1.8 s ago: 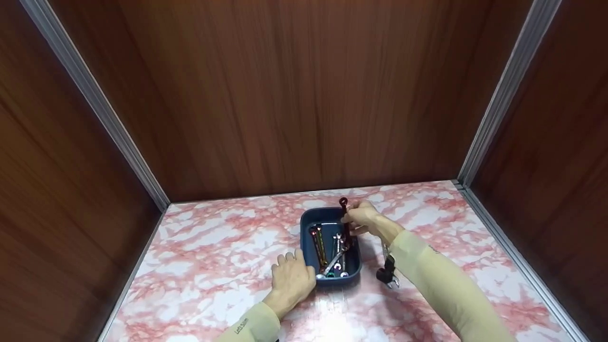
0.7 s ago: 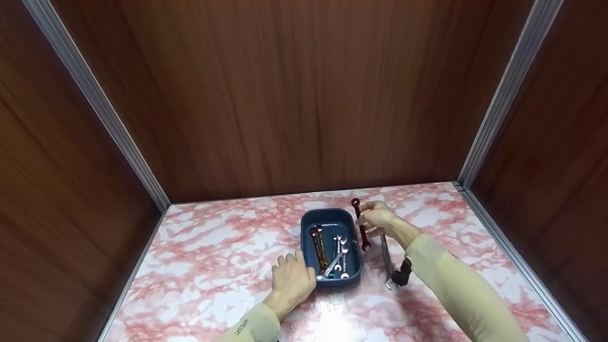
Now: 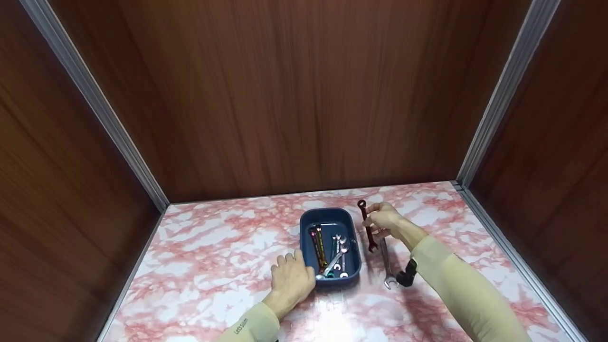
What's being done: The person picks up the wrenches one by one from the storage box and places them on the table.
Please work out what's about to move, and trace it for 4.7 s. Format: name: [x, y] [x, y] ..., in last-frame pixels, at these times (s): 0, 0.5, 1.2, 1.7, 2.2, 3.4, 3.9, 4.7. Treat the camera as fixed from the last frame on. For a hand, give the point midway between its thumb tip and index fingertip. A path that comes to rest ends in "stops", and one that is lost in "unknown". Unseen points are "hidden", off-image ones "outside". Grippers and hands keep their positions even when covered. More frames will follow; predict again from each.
large dark red wrench: [368, 226] [373, 229] [382, 234] [392, 240] [398, 246] stops
right hand: [368, 217] [372, 220] [381, 225] [391, 233] [399, 237] [404, 242] [405, 235] [390, 228]

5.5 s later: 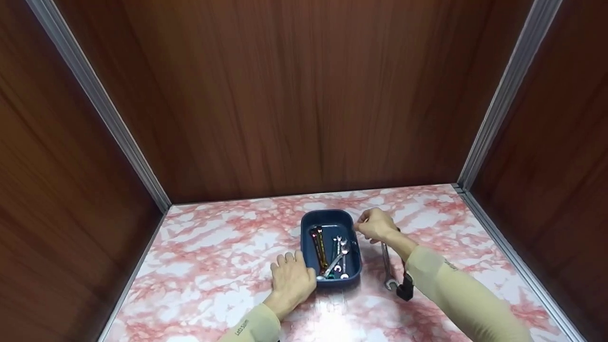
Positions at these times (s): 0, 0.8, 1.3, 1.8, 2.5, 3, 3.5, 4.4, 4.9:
right hand: [361, 225] [345, 226] [335, 230] [331, 232] [327, 238] [327, 238] [325, 237] [327, 238] [331, 234]

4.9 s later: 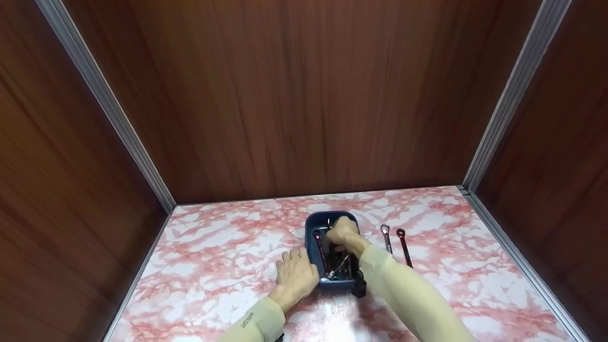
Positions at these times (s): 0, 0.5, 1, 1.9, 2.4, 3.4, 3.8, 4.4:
gold wrench: [333, 243] [336, 237] [344, 232] [361, 224] [369, 224] [394, 228] [400, 233] [411, 240]
right hand: [336, 236] [339, 230] [346, 224] [362, 220] [371, 220] [394, 223] [402, 227] [411, 234]

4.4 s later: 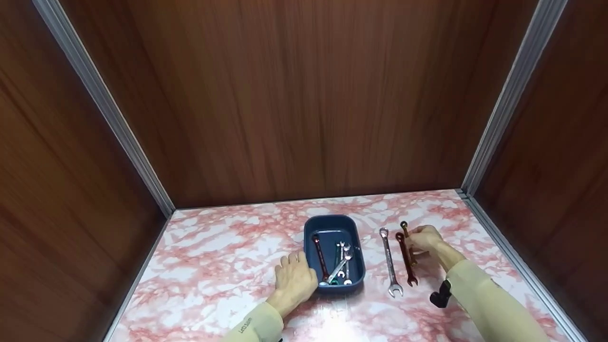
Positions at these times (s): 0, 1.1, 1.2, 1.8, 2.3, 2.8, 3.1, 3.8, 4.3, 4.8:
gold wrench: [409, 244] [421, 255] [421, 256] [418, 255] [420, 254] [414, 251] stops
right hand: [409, 238] [427, 250] [427, 251] [429, 250] [431, 252] [430, 245] [427, 242] [418, 233] [405, 229] [397, 226]

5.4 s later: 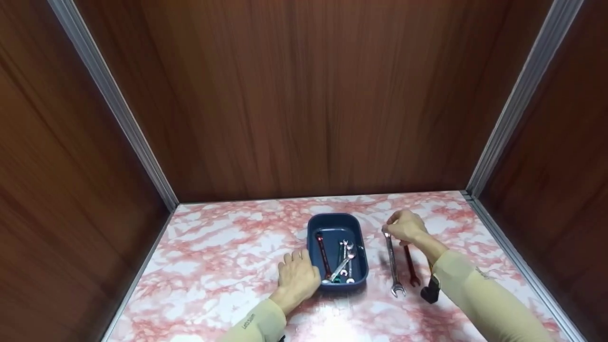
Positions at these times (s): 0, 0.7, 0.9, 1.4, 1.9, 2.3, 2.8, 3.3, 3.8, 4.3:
right hand: [390, 225] [375, 226] [369, 225] [355, 226] [346, 229] [343, 230] [339, 234] [336, 237] [331, 241] [331, 245]

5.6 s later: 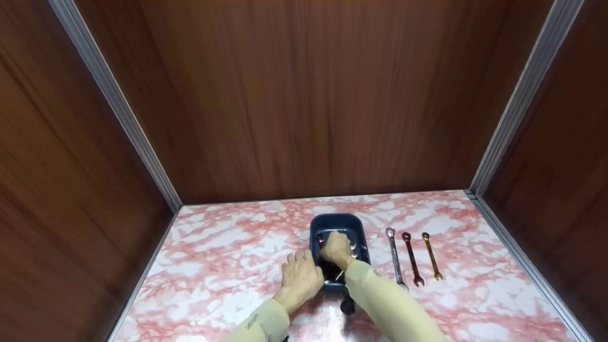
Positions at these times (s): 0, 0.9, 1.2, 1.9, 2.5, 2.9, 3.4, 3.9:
small magenta-red wrench: [326, 256] [326, 254] [326, 254] [331, 246] [340, 239] [344, 234] [354, 230] [365, 229]
right hand: [331, 247] [330, 251] [331, 249] [334, 240] [343, 233] [348, 229] [357, 225] [367, 223]

